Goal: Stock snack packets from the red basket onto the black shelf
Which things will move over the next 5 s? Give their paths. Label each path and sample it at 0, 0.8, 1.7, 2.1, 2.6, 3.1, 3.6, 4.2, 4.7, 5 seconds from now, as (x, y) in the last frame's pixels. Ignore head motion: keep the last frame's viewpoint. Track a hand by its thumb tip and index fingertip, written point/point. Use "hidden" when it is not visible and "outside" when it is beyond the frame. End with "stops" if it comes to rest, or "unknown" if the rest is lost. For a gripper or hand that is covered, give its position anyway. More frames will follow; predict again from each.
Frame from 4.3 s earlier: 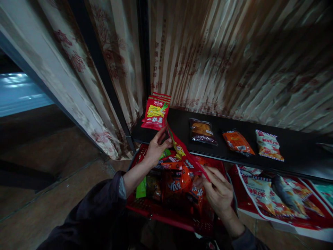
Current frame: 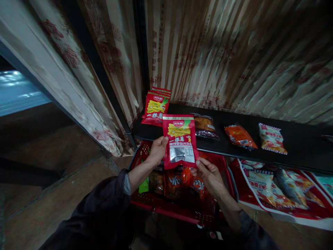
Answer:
red snack packet with yellow sticks picture: (180, 142) (180, 140) (185, 142) (184, 143) (187, 143) (195, 148) (194, 145) (192, 139) (190, 136) (188, 136)
left hand: (171, 136)/(171, 142) (171, 136)/(172, 139) (174, 139)/(176, 142) (177, 139)/(179, 143) (182, 143)/(186, 144) (194, 164)/(197, 153) (182, 150)/(178, 140) (186, 150)/(184, 149) (185, 153)/(180, 144) (183, 154)/(179, 144)
right hand: (196, 162)/(192, 159) (194, 163)/(193, 157) (202, 158)/(201, 158) (198, 165)/(195, 153) (187, 174)/(195, 153) (210, 182)/(194, 156) (203, 159)/(200, 157) (197, 159)/(198, 154) (190, 155)/(191, 150) (187, 155)/(189, 151)

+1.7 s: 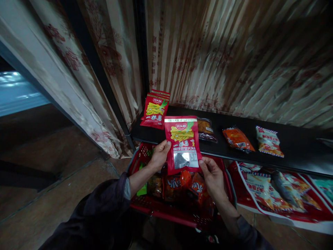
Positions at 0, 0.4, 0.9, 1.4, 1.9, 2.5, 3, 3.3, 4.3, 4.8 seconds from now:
red snack packet with yellow sticks picture: (183, 144) (182, 145) (186, 146) (193, 151) (193, 147) (191, 142) (188, 139) (187, 139) (155, 114) (153, 115)
left hand: (173, 141)/(175, 144) (176, 142)/(178, 145) (180, 146)/(185, 146) (192, 166)/(195, 155) (180, 153)/(177, 143) (184, 153)/(183, 151) (183, 155)/(178, 146) (182, 157)/(177, 146) unknown
right hand: (200, 161)/(199, 161) (197, 168)/(193, 156) (185, 177)/(193, 156) (208, 185)/(192, 159) (201, 162)/(199, 159) (195, 162)/(197, 157) (188, 158)/(189, 153) (186, 158)/(188, 153) (157, 126)/(160, 125) unknown

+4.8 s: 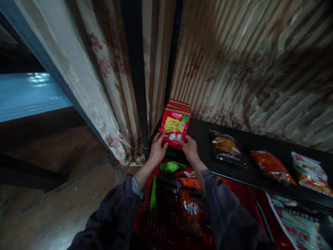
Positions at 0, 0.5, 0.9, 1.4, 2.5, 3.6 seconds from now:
left hand: (167, 143)/(166, 131) (167, 145)/(167, 132) (167, 145)/(167, 132) (167, 145)/(169, 132) (166, 145)/(170, 133) (167, 146)/(173, 138)

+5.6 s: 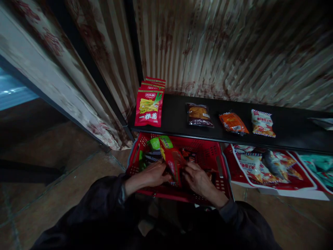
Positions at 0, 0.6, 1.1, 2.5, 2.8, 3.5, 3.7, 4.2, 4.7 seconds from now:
red snack packet with yellow sticks picture: (171, 156) (155, 144) (155, 144) (174, 156) (171, 155) (206, 147) (193, 150) (177, 145) (180, 144)
orange snack packet with white lettering: hidden (176, 168) (169, 167) hidden hidden (177, 160) stops
left hand: (169, 176)/(171, 169) (158, 157)/(156, 152) (155, 151)/(154, 150) (162, 163)/(165, 160) (160, 158)/(162, 150) (162, 160)/(165, 157) (161, 154)/(164, 151) (175, 135)/(177, 134) (175, 128)/(174, 135)
right hand: (185, 173)/(180, 172) (198, 180)/(198, 181) (185, 162)/(186, 156) (189, 156)/(188, 153) (175, 148)/(176, 148) (219, 155)/(220, 151) (208, 154)/(209, 151) (192, 145)/(193, 145) (195, 144)/(194, 146)

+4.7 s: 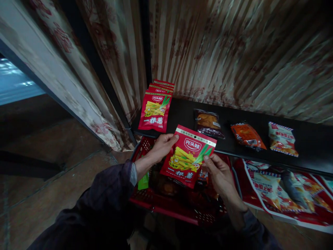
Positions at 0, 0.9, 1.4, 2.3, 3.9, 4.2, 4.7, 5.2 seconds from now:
red snack packet with yellow sticks picture: (187, 157) (193, 160) (197, 159) (182, 139) (198, 123) (197, 127) (181, 131) (183, 140)
left hand: (182, 137)/(180, 144) (184, 139)/(183, 145) (190, 151)/(190, 155) (174, 129)/(176, 131) (186, 146)/(176, 123) (187, 152)/(190, 133) (180, 144)/(184, 142) (175, 142)/(179, 144)
right hand: (204, 157)/(202, 159) (212, 153)/(209, 153) (218, 151)/(215, 154) (198, 160)/(193, 159) unknown

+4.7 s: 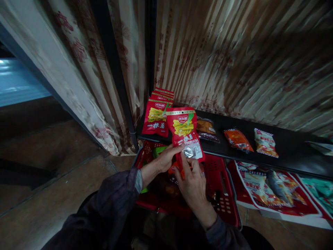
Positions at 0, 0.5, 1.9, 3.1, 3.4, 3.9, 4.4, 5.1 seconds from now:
red snack packet with yellow sticks picture: (185, 135) (185, 144) (185, 152) (188, 143) (179, 134) (176, 131) (181, 130) (203, 140)
left hand: (187, 146)/(189, 144) (179, 145)/(183, 147) (173, 136)/(176, 145) (175, 141)/(176, 148) (169, 133)/(171, 139) (167, 131)/(170, 137) (178, 138)/(181, 142) (180, 142)/(183, 140)
right hand: (178, 167)/(180, 152) (206, 148)/(207, 143) (199, 142)/(196, 143) (203, 132)/(201, 135) (191, 152)/(188, 148) (187, 153)/(189, 145) (186, 154)/(187, 141) (205, 155)/(205, 150)

